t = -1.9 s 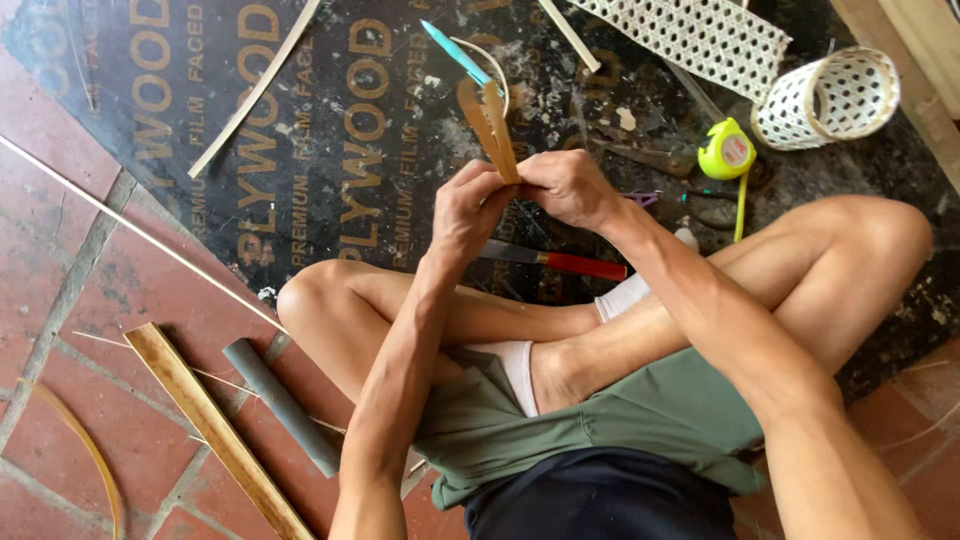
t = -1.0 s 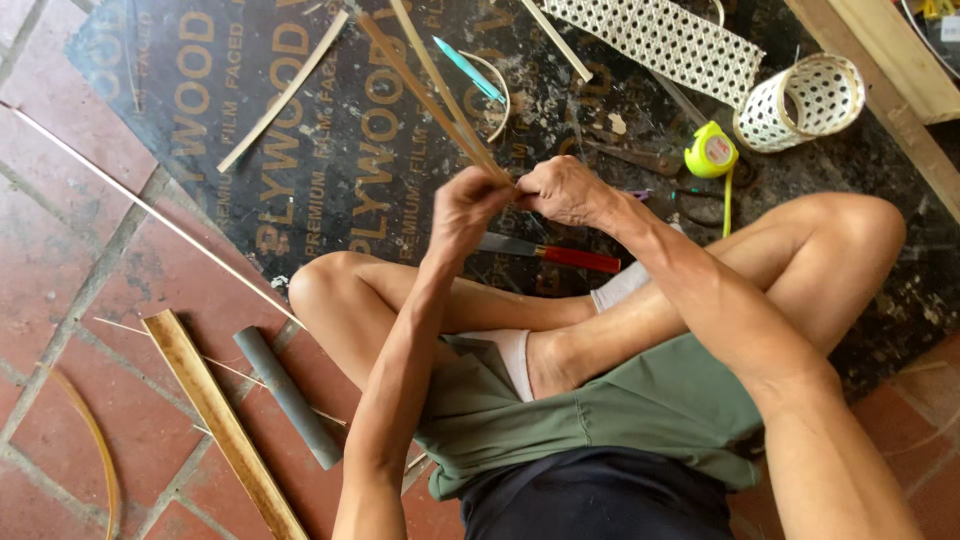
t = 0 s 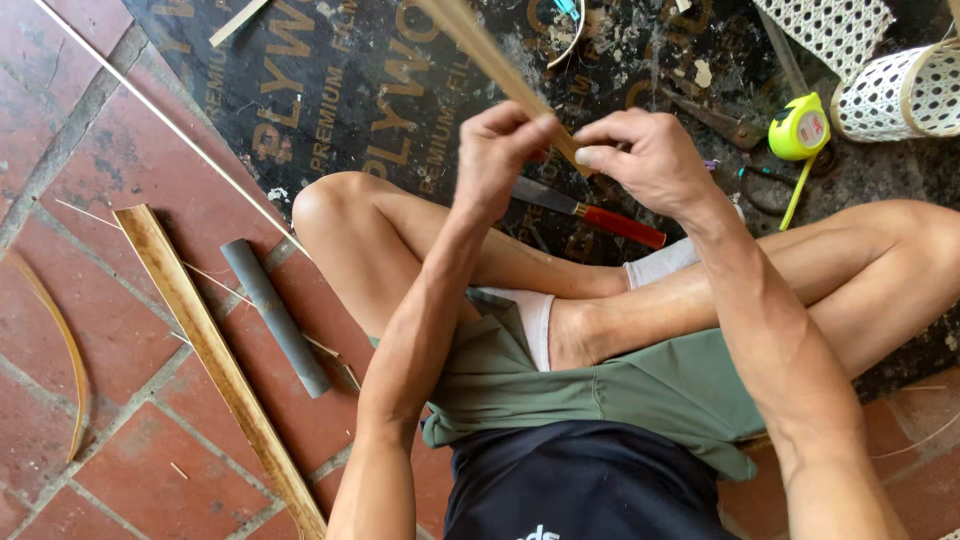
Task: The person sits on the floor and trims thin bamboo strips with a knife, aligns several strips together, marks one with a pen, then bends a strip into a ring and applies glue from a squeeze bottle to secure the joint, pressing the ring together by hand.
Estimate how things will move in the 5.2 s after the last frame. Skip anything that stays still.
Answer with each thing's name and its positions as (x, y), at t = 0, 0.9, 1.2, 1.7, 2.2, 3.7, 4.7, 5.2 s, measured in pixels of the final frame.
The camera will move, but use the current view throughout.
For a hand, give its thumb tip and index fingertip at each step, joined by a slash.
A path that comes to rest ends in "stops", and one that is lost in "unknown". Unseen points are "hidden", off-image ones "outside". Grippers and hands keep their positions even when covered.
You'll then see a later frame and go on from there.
flat tan bamboo strip: (498, 75) (500, 63) (509, 60) (546, 76) (567, 110) (687, 51) (695, 60) (669, 123)
flat greenish bamboo strip: (510, 72) (515, 58) (521, 57) (555, 73) (576, 111) (695, 54) (709, 58) (677, 128)
flat pale bamboo strip: (682, 4) (641, 7) (633, 8) (586, 80) (587, 120) (728, 64) (728, 90) (686, 138)
left hand: (550, 117)/(553, 120) (537, 89)/(541, 102) (544, 93)/(543, 109) (573, 125)/(576, 131) (578, 141)/(575, 149) (625, 125)/(627, 112) (618, 132)/(611, 128) (628, 195)/(625, 191)
right hand: (586, 152)/(578, 139) (665, 9)/(663, 19) (647, 22)/(636, 19) (597, 143)/(592, 150) (590, 165)/(592, 167) (634, 119)/(639, 104) (628, 126)/(638, 117) (684, 101)/(679, 105)

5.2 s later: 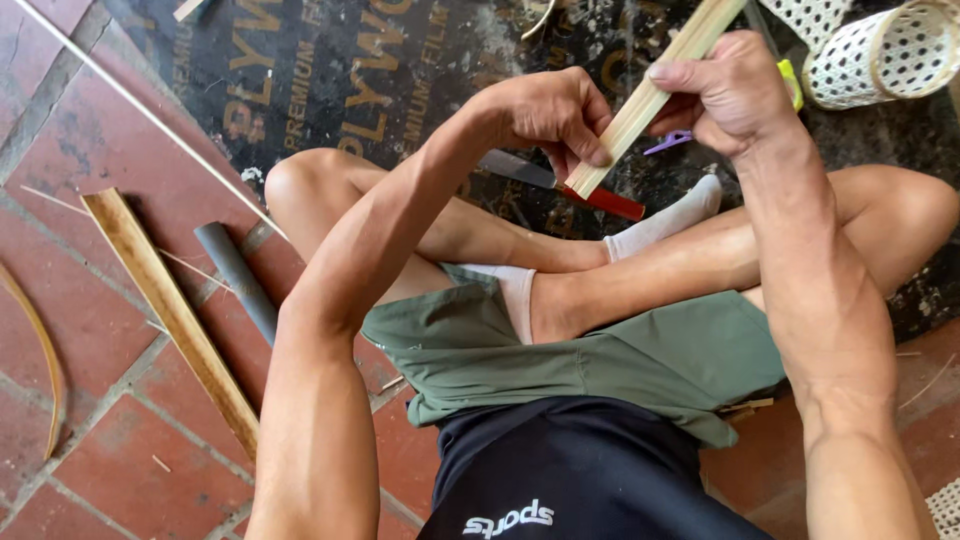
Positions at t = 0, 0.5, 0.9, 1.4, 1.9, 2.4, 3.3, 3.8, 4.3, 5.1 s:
flat tan bamboo strip: (645, 90) (610, 76) (541, 72) (452, 86) (455, 89) (453, 91) (456, 82) stops
flat greenish bamboo strip: (653, 94) (616, 83) (547, 79) (459, 94) (462, 96) (460, 98) (465, 88) (461, 91) (461, 85) (461, 83)
flat pale bamboo strip: (660, 99) (622, 89) (555, 82) (465, 98) (466, 101) (465, 104) (469, 93) (466, 96) (467, 90) (464, 88)
left hand: (606, 164)/(604, 160) (547, 159)/(553, 154) (440, 152)/(448, 144) (374, 155)/(374, 155) (376, 157)/(371, 157) (372, 160)/(371, 157) (383, 149)/(386, 136) (364, 133)/(345, 131) (471, 157)/(468, 109) (481, 140)/(474, 96)
right hand: (659, 67)/(655, 71) (607, 83)/(602, 91) (504, 103)/(503, 108) (498, 124)/(492, 98) (505, 146)/(503, 87) (502, 134)/(499, 93) (512, 123)/(504, 82) (503, 128)/(499, 83) (503, 126)/(498, 83) (504, 64)/(504, 56)

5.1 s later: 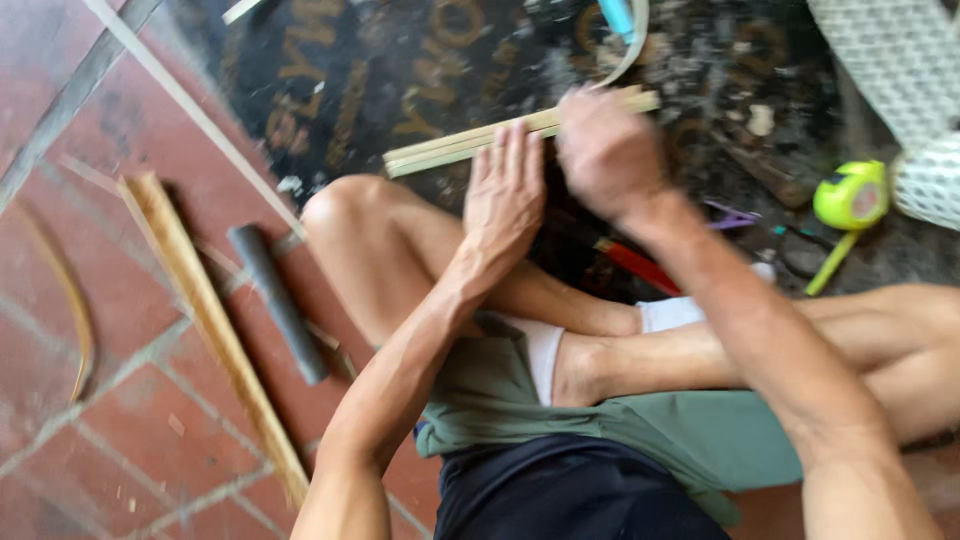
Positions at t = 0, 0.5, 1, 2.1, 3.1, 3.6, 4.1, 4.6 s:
turquoise pen: (615, 15) (663, 5) outside (714, 70) (717, 66) (713, 65) (728, 46) (654, 62)
curled pale bamboo strip: (639, 33) (587, 11) outside stops
left hand: (531, 180)/(530, 133) (540, 176)/(535, 128) (537, 183)/(535, 134) (527, 196)/(532, 146) (528, 196)/(531, 148) (526, 196)/(531, 146) (531, 195)/(533, 145) (552, 177)/(542, 129)

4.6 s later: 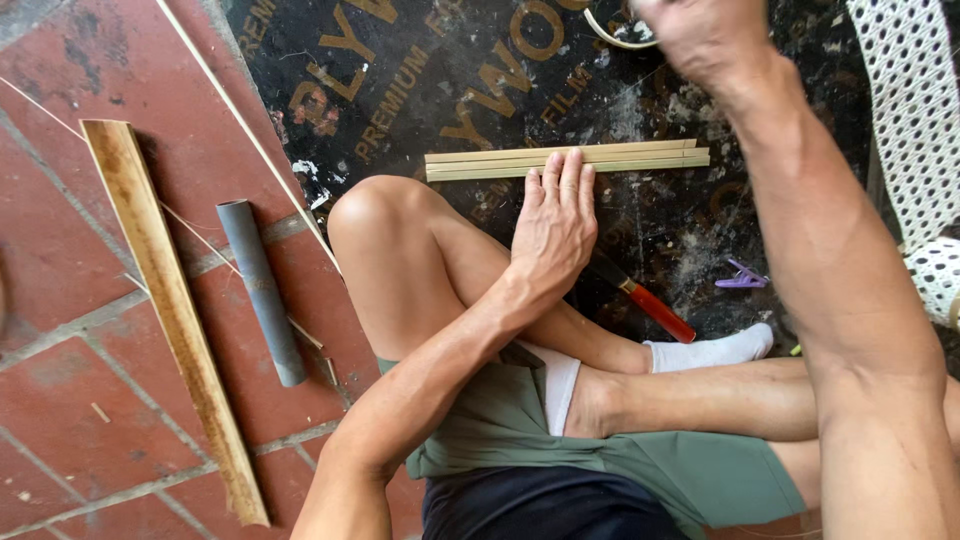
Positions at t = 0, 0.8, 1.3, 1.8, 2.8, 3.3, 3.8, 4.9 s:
turquoise pen: (707, 131) (614, 121) (638, 52) outside (639, 126) (702, 106) (763, 152) (749, 154)
flat tan bamboo strip: (561, 150) (527, 121) (535, 67) outside stops
flat tan bamboo strip: hidden hidden outside (410, 25) (550, 141) (561, 154) (550, 163) (550, 163)
left hand: (580, 213)/(579, 164) (586, 206)/(583, 154) (585, 207)/(581, 155) (580, 209)/(577, 157) (580, 202)/(575, 154) (576, 214)/(577, 166) (561, 226)/(566, 177) (555, 226)/(563, 178)

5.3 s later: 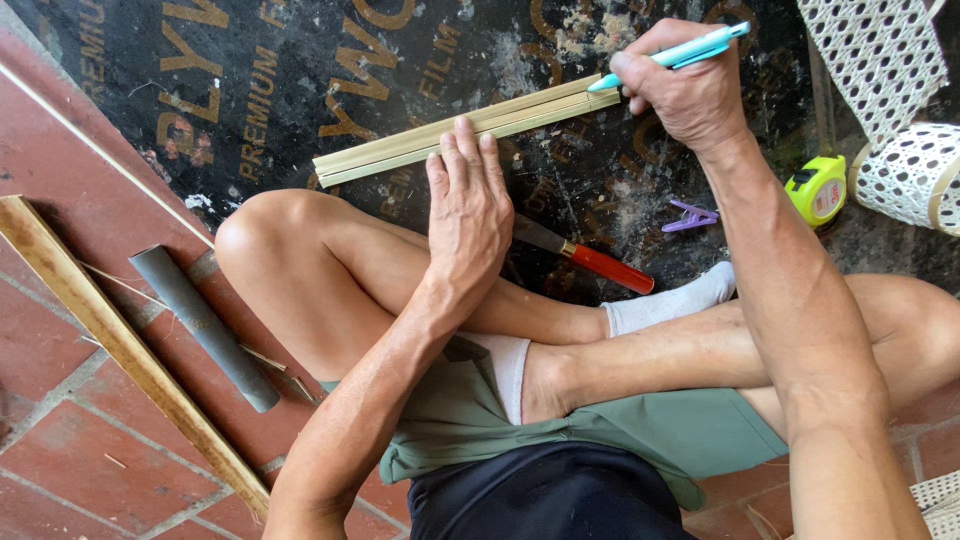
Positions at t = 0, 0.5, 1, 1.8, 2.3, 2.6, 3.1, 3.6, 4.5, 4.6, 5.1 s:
turquoise pen: (670, 56) (673, 52) (681, 33) (677, 16) stops
flat greenish bamboo strip: (468, 132) (468, 132) (468, 132) (468, 132) (468, 132) (468, 132) (481, 126) (270, 67) (87, 21) stops
flat pale bamboo strip: (471, 141) (471, 141) (471, 141) (471, 141) (471, 141) (471, 141) (500, 146) (493, 173) outside outside outside
flat tan bamboo strip: (459, 120) (459, 120) (459, 120) (436, 109) outside outside outside outside outside outside outside
left hand: (488, 187)/(481, 132) (490, 186)/(481, 132) (486, 188)/(478, 134) (489, 173)/(485, 121) (500, 154)/(491, 108) (498, 140)/(491, 113) (509, 142)/(504, 139) (277, 68)/(285, 60) outside outside (404, 22)/(400, 11)
right hand: (621, 58)/(623, 65) (622, 52)/(624, 63) (653, 15)/(654, 45) (543, 63)/(555, 53) outside outside (665, 89)/(663, 81) (603, 122)/(605, 105) (595, 75)/(598, 77) (585, 69)/(590, 62) (593, 62)/(590, 48)

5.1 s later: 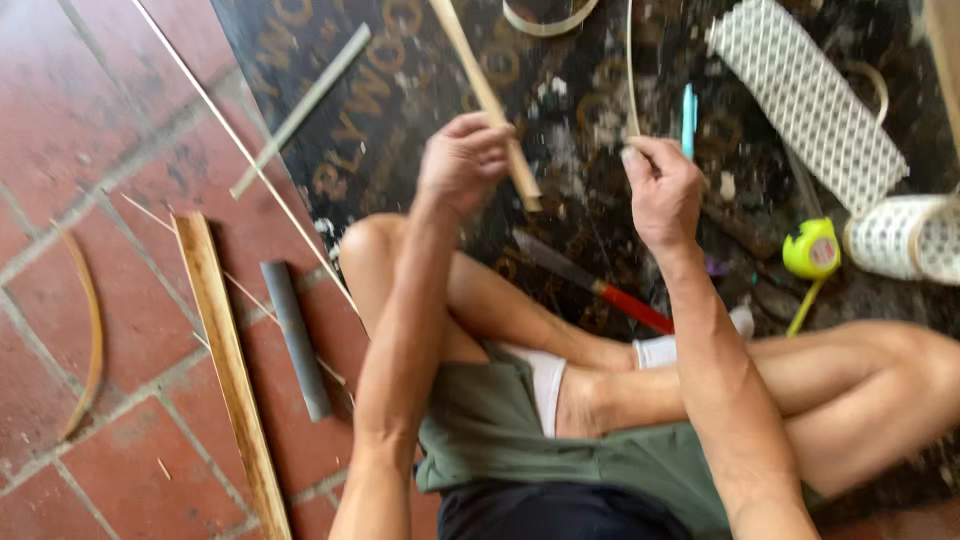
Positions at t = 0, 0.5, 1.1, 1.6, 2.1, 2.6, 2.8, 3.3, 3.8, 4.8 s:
red-handled knife: (597, 285) (597, 285) (675, 322) (696, 322) (766, 240) (773, 389) (734, 398) (724, 412) (724, 417) (648, 413)
flat tan bamboo strip: (480, 87) (568, 154) (553, 193) stops
flat pale bamboo strip: (630, 67) (640, 140) stops
flat tan bamboo strip: (486, 99) (539, 186) (495, 185) (482, 182) (661, 190) (704, 252) (703, 270) (697, 289) (694, 309) (600, 178)
left hand: (496, 125)/(494, 119) (557, 205)/(554, 199) (510, 194)/(510, 188) (485, 188)/(493, 170) (586, 241)/(594, 222) (675, 255)/(692, 226) (675, 264)/(692, 239) (674, 281)/(688, 259) (666, 289)/(677, 277) (593, 266)/(600, 249)
right hand: (626, 151)/(624, 142) (618, 215)/(616, 213) (590, 278)/(589, 264) (662, 323)/(656, 315) (773, 162)/(751, 160) (814, 319)/(780, 230) (770, 327)/(704, 271) (751, 345)/(697, 282) (756, 357)/(711, 286) (653, 314)/(623, 257)

